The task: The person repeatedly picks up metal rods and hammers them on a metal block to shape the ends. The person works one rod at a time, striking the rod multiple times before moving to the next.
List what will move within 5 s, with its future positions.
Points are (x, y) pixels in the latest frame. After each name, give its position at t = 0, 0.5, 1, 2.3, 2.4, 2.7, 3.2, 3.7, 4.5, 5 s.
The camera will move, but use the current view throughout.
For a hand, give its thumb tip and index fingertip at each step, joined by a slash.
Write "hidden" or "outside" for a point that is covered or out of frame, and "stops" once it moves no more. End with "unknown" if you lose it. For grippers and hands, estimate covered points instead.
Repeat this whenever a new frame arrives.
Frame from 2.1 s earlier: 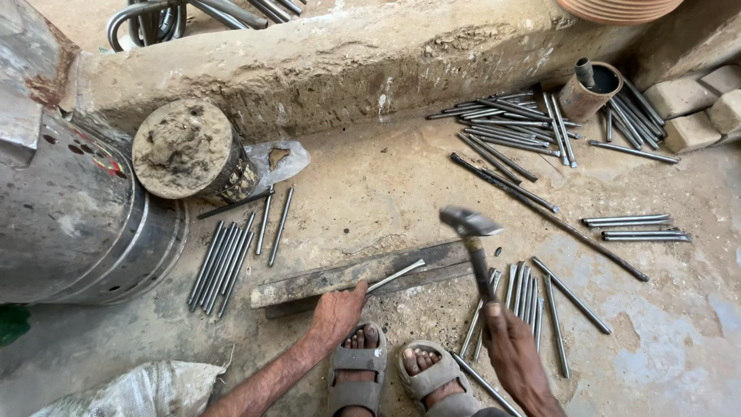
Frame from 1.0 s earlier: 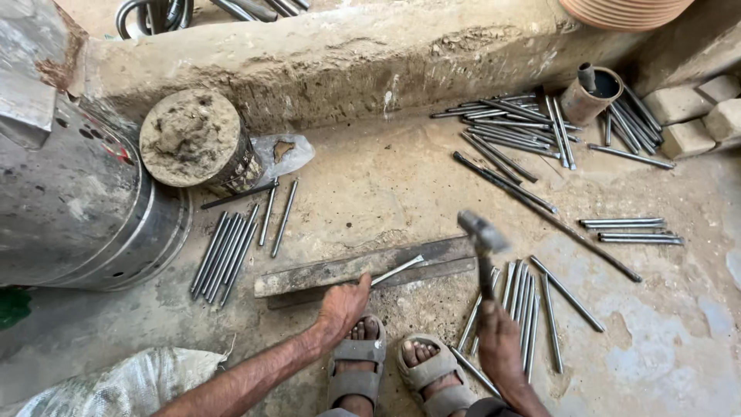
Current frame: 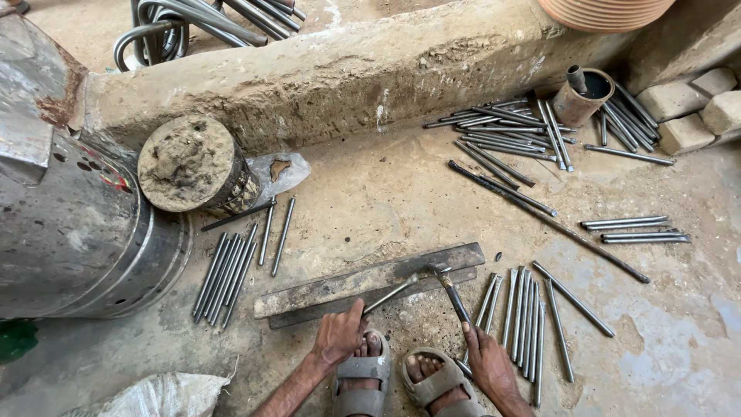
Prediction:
hammer: (455, 299) (449, 289) (446, 279) (451, 285) (455, 290) (451, 287) (450, 287) (450, 287) (453, 280) (459, 282)
short steel rod: (383, 300) (382, 280) (382, 278) (380, 281) (387, 294) (381, 310) (380, 313) (377, 326) (391, 276) (398, 273)
left hand: (366, 314)/(360, 299) (353, 294)/(351, 295) (352, 293)/(352, 286) (352, 300)/(353, 294) (360, 308)/(361, 293) (372, 318)/(365, 310) (377, 325)/(367, 316) (381, 328)/(377, 324) (366, 294)/(366, 287) (369, 294)/(372, 286)
right hand: (467, 326)/(477, 332) (462, 316)/(459, 333) (463, 309)/(458, 328) (467, 311)/(471, 329) (468, 309)/(471, 330) (464, 310)/(468, 316) (461, 311)/(466, 314) (462, 308)/(463, 320) (472, 313)/(469, 340) (482, 314)/(476, 323)

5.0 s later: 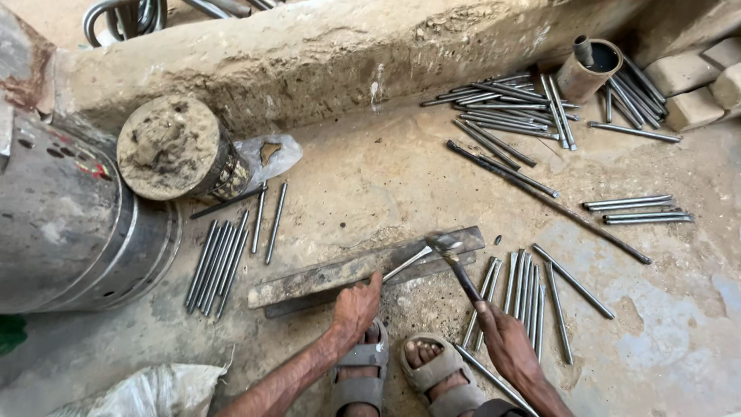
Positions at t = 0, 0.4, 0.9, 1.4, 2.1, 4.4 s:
hammer: (462, 276) (455, 275) (473, 282) (461, 285) (495, 278) hidden
short steel rod: (398, 269) (397, 274) (399, 283) (395, 279) (396, 277) (478, 309)
left hand: (369, 292)/(372, 284) (368, 293)/(370, 284) (384, 301)/(377, 294) (379, 296)/(382, 304) (379, 293)/(380, 293) (280, 260)/(266, 262)
right hand: (488, 309)/(481, 317) (478, 304)/(470, 320) (491, 315)/(482, 343) (481, 315)/(477, 341) (485, 307)/(477, 324) unknown

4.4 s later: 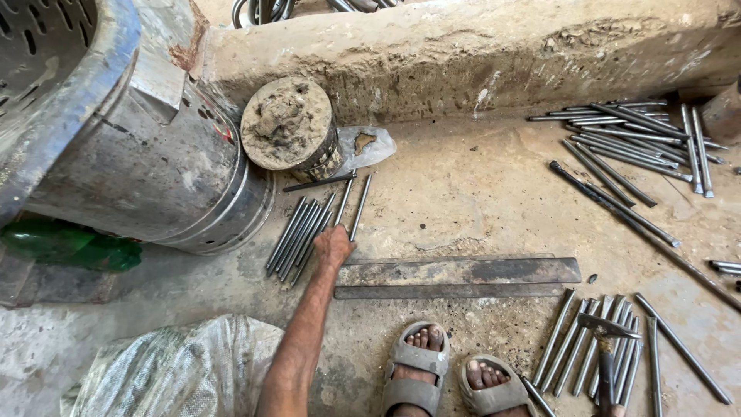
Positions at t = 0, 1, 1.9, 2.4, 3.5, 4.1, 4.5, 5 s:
hammer: hidden (551, 316) (583, 288) (589, 273) (539, 309) (543, 304) (548, 295) (545, 306)
short steel rod: (360, 208) (465, 284) (460, 280) (464, 279) (459, 288) (461, 274) stops
left hand: (360, 238)/(347, 237) (433, 301)/(428, 301) (425, 296)/(415, 297) (430, 295)/(419, 295) (429, 303)/(425, 291) (435, 290)/(424, 287) stops

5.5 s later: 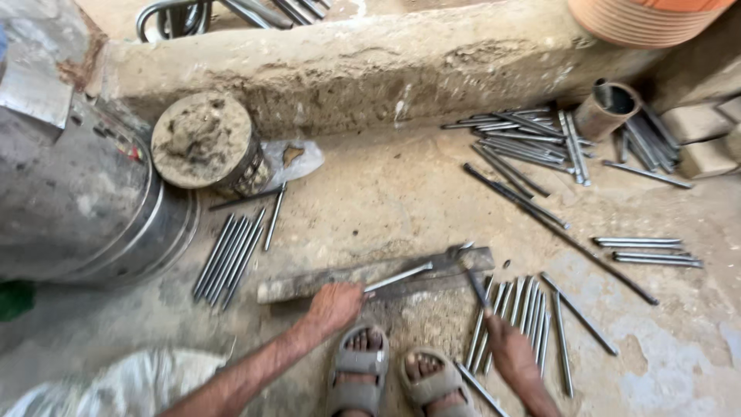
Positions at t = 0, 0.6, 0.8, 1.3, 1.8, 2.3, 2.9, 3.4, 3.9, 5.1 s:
hammer: (475, 285) (500, 270) (469, 290) (496, 295) (492, 297) (492, 297) (464, 296) (469, 288) (479, 289) (534, 270)
short steel rod: (395, 278) (395, 282) (387, 283) (361, 325) (388, 288) (414, 288) (410, 291) (411, 287) (415, 283) (409, 281)
left hand: (361, 296)/(356, 292) (359, 303)/(352, 301) (351, 301)/(351, 296) (358, 326)/(348, 329) (370, 316)/(368, 315) (391, 307)/(400, 329) (395, 301)/(392, 320) (394, 300)/(393, 308) (398, 299)/(398, 311) (375, 300)/(374, 296)
right hand: (493, 316)/(488, 331) (500, 311)/(489, 322) (483, 313)/(484, 331) (502, 318)/(494, 342) (499, 318)/(487, 340) (498, 322)/(485, 340) (482, 322)/(476, 330) (491, 309)/(484, 321) (499, 319)/(497, 348) (534, 324)/(509, 340)

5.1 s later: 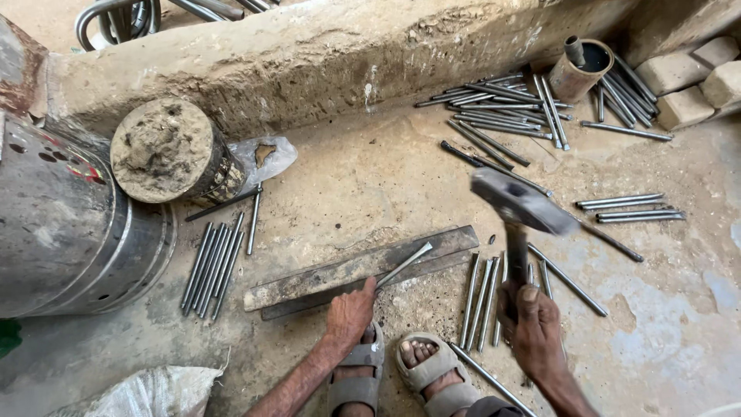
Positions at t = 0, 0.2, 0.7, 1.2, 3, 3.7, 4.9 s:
hammer: (518, 246) (469, 273) (457, 275) (461, 278) (521, 315) (473, 259) (487, 241)
short steel rod: (398, 269) (400, 267) (396, 273) (395, 273) (507, 298) stops
short steel rod: (229, 276) (229, 276) (229, 276) (229, 276) (215, 276) (389, 265) (391, 264)
left hand: (366, 292)/(365, 288) (366, 293)/(365, 289) (368, 292)/(367, 287) (368, 291)/(368, 286) (224, 278)/(201, 268) (360, 293)/(356, 286) (357, 291)/(354, 284)
right hand: (521, 300)/(500, 318) (475, 293)/(467, 313) (478, 292)/(478, 309) (481, 308)/(476, 327) (536, 329)/(504, 347) (494, 290)/(488, 319) (512, 282)/(499, 305)

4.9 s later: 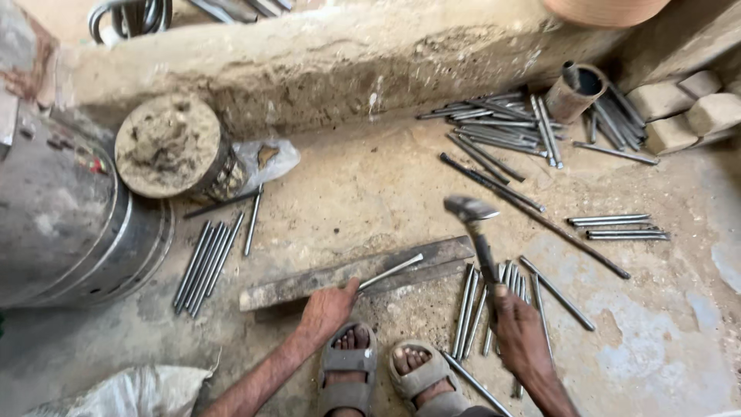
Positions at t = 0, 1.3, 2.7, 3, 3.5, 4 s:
hammer: (483, 253) (452, 286) (466, 258) (465, 280) (443, 290) (442, 294)
short steel rod: (388, 272) (386, 276) (386, 277) (383, 276) (379, 280) (371, 311)
left hand: (353, 298)/(350, 290) (358, 297)/(354, 284) (350, 298)/(349, 289) (349, 299)/(349, 286) (348, 300)/(345, 293) (351, 326)/(349, 313)
right hand: (507, 294)/(493, 316) (468, 314)/(472, 317) (483, 304)/(476, 317) (476, 303)/(474, 312) (461, 315)/(463, 333) (457, 317)/(452, 343)

